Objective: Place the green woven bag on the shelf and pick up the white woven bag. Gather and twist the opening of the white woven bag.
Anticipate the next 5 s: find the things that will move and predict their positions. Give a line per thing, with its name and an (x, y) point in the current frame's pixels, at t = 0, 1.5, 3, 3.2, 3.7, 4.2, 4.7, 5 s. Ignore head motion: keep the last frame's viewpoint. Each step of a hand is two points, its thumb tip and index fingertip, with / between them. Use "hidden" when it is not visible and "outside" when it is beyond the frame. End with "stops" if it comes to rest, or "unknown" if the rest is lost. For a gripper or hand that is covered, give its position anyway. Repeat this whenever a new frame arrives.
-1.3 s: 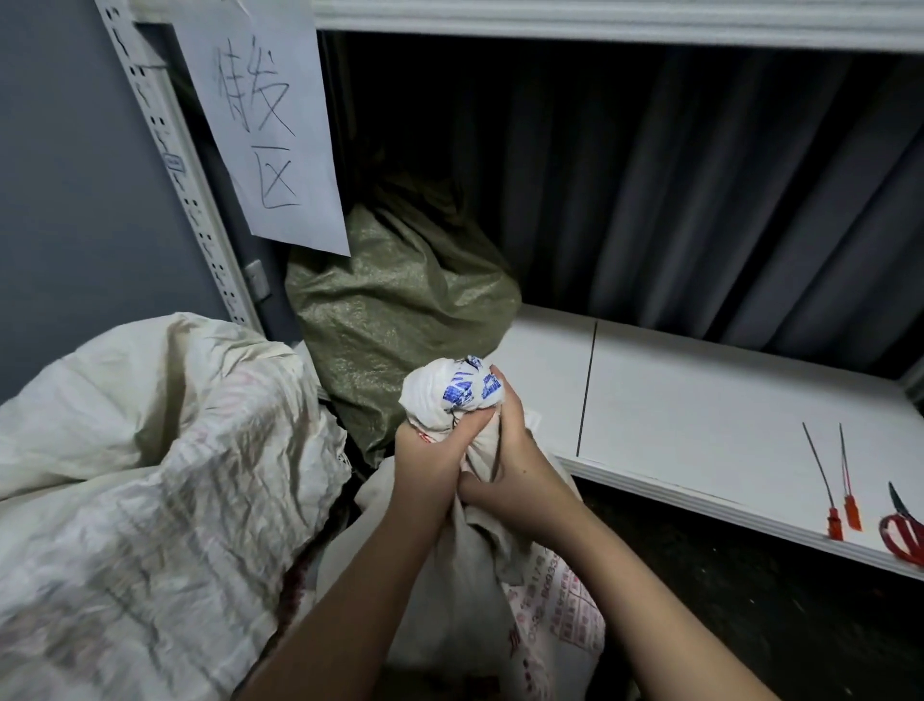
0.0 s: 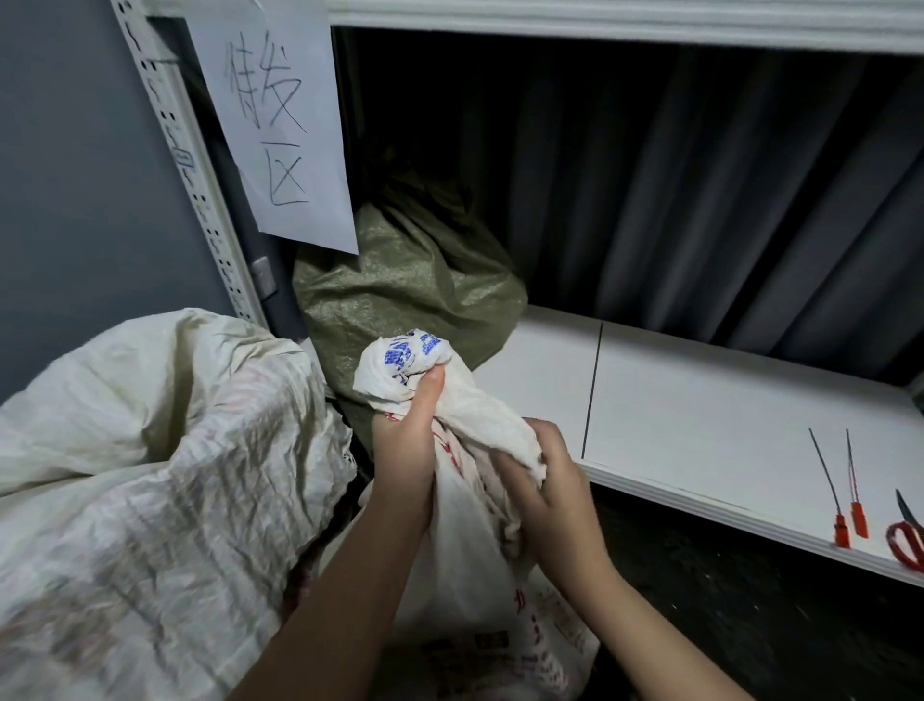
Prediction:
white woven bag with red print: (469, 556) (479, 574) (489, 575) (485, 577) (490, 581) (579, 595) (650, 575) (644, 569)
left hand: (439, 368)/(433, 352) (542, 426)/(505, 382) (510, 413)/(494, 387) (498, 420)/(493, 395) (516, 419)/(498, 386) (625, 421)/(589, 377) (739, 445)/(697, 414) (720, 457)/(681, 424)
right hand: (488, 452)/(496, 430) (456, 445)/(476, 407) (455, 476)/(479, 437) (458, 479)/(465, 441) (458, 484)/(482, 426) (680, 472)/(676, 470) (863, 531)/(851, 532) (842, 535)/(856, 531)

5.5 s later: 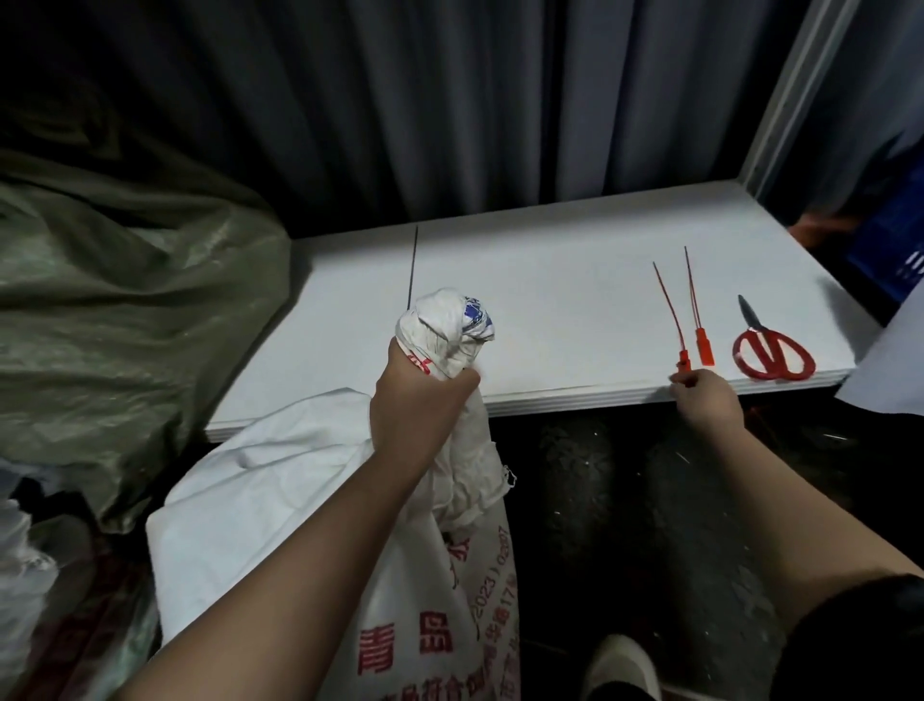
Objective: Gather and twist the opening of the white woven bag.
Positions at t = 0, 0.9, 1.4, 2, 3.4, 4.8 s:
white woven bag with red print: (411, 542) outside outside outside outside outside
red zip tie: (683, 354) (83, 396) (86, 502) (30, 508) (3, 506) outside
left hand: (471, 370)/(438, 334) outside outside outside outside outside
right hand: (675, 382)/(675, 380) (104, 373)/(99, 404) (112, 476)/(107, 490) (39, 521)/(70, 468) outside outside

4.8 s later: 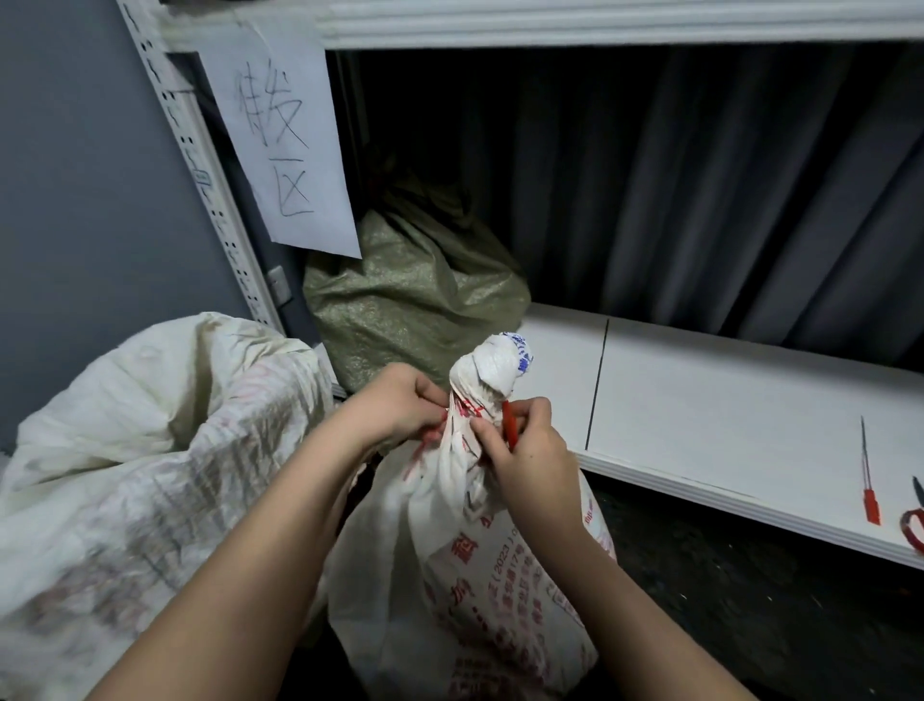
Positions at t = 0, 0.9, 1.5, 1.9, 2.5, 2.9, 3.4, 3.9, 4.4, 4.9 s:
white woven bag with red print: (469, 542) (493, 551) (509, 543) (507, 538) (488, 533) stops
red zip tie: (508, 419) (524, 407) (529, 399) (538, 402) (522, 397) (526, 395) (525, 395) (523, 397) (522, 400) (522, 407)
left hand: (440, 422)/(455, 422) (469, 434)/(468, 441) (488, 413)/(491, 417) (504, 414)/(510, 423) (486, 393)/(496, 400) (483, 394)/(478, 400) (481, 392)/(485, 401) (478, 393)/(481, 402) (479, 394)/(484, 405) (491, 404)/(496, 421)
right hand: (476, 413)/(508, 416) (508, 392)/(527, 421) (519, 403)/(522, 380) (524, 404)/(529, 385) (531, 406)/(523, 387) (547, 401)/(531, 384) (544, 402)/(528, 382) (540, 405)/(525, 385) (553, 399)/(524, 388) (524, 407)/(514, 399)

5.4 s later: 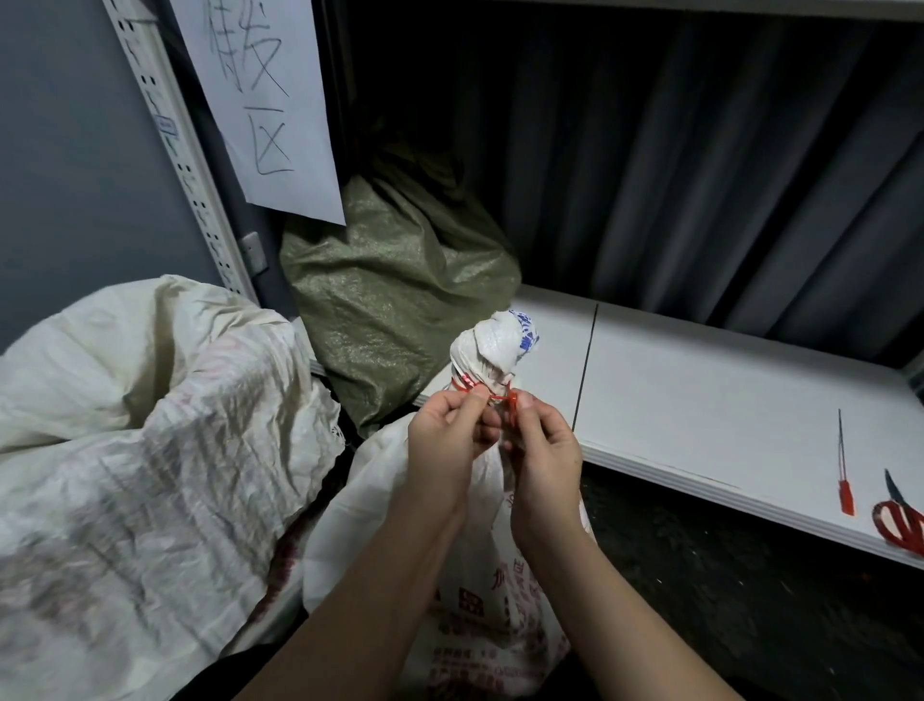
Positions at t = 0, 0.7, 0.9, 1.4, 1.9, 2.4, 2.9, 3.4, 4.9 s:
red zip tie: (511, 400) (508, 394) (512, 395) (502, 398) (493, 398) (486, 400) (470, 392) (485, 397) (484, 396)
left hand: (482, 387)/(487, 408) (480, 381)/(486, 408) (486, 385)/(490, 411) (488, 388)/(490, 410) (514, 408)/(487, 411) (492, 401)/(494, 413) (474, 386)/(480, 405) (485, 402)/(488, 407) (486, 396)/(481, 406)
right hand: (517, 397)/(502, 400) (519, 390)/(509, 393) (525, 392)/(517, 396) (511, 389)/(512, 406) (506, 388)/(508, 413) (509, 397)/(506, 413) (504, 394)/(507, 418) stops

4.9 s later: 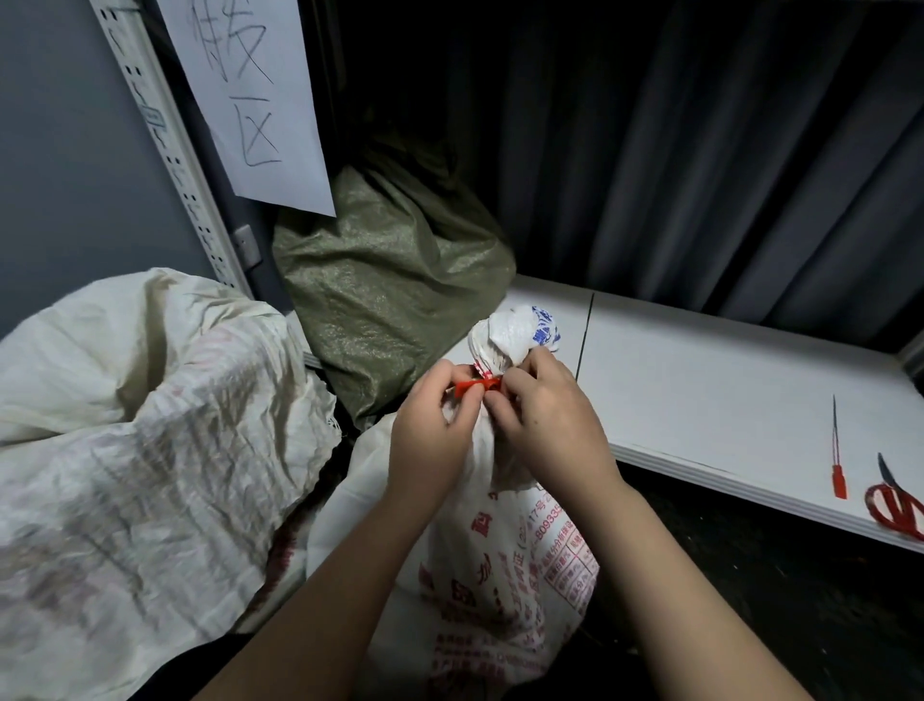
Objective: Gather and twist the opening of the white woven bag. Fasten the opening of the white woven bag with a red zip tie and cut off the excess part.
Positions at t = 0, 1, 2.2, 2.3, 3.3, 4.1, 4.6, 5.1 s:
white woven bag with red print: (476, 535) (476, 535) (476, 535) (476, 535) (562, 478) (536, 490) (516, 546) (456, 552)
red zip tie: (474, 384) (468, 387) (480, 391) (486, 393) (607, 409) (600, 409) (500, 401) (409, 396)
red-handled scissors: (895, 502) (895, 502) (895, 502) (895, 502) (914, 493) (910, 503) (801, 418) (544, 461)
left hand: (476, 384)/(471, 395) (473, 383)/(474, 394) (501, 396)/(515, 414) (516, 407)/(529, 419) (668, 423)/(661, 426) (659, 429)/(662, 431) (538, 423)/(547, 440) (415, 420)/(410, 432)
right hand: (487, 383)/(503, 400) (496, 399)/(490, 419) (503, 419)/(502, 407) (520, 434)/(514, 400) (877, 504)/(895, 501) (855, 520)/(876, 528) (755, 444)/(764, 469) (527, 482)/(526, 476)

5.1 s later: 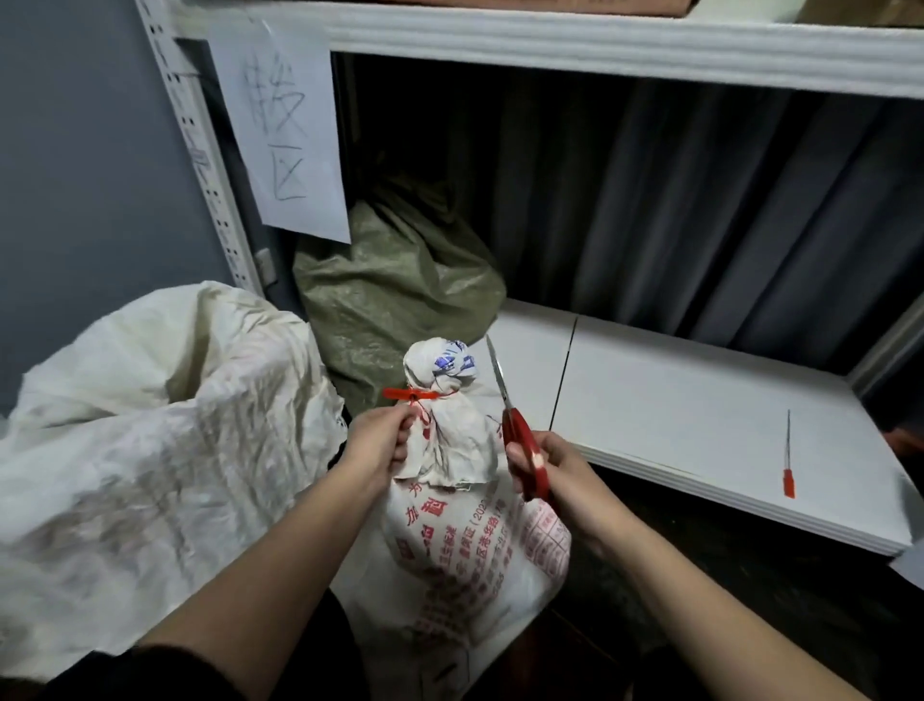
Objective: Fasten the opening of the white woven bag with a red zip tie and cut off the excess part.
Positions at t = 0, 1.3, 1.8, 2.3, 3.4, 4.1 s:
red zip tie: (410, 393) (394, 415) (390, 410) (404, 399) (404, 399) hidden
red-handled scissors: (515, 429) (415, 415) (412, 403) (416, 402) (619, 410) outside
thin red zip tie tail piece: hidden hidden hidden (388, 418) (546, 380) outside
left hand: (416, 408)/(412, 416) (393, 427)/(387, 441) (386, 422)/(382, 435) (383, 424)/(383, 431) (555, 393)/(552, 390) outside
right hand: (503, 449)/(504, 448) (422, 411)/(443, 452) (418, 419)/(449, 439) (418, 414)/(451, 433) (553, 407)/(563, 393) outside

